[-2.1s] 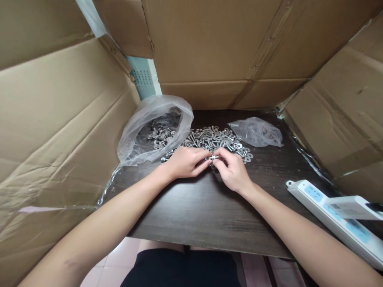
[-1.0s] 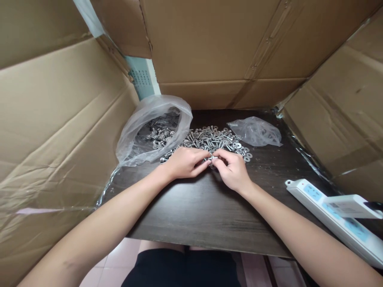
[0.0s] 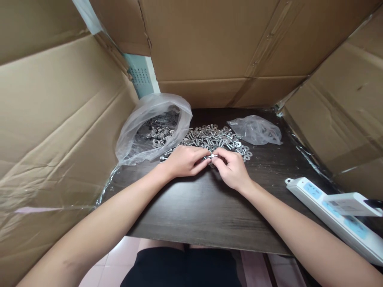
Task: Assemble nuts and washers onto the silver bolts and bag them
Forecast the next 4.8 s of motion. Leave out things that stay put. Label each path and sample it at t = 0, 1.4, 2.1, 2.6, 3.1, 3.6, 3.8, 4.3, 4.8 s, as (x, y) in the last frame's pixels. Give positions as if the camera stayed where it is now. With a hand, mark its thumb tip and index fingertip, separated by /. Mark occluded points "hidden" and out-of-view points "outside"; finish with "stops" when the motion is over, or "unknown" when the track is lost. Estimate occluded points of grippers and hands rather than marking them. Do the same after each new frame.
right hand: (213, 158)/(214, 164) (213, 157)/(214, 165) (212, 154)/(220, 167) stops

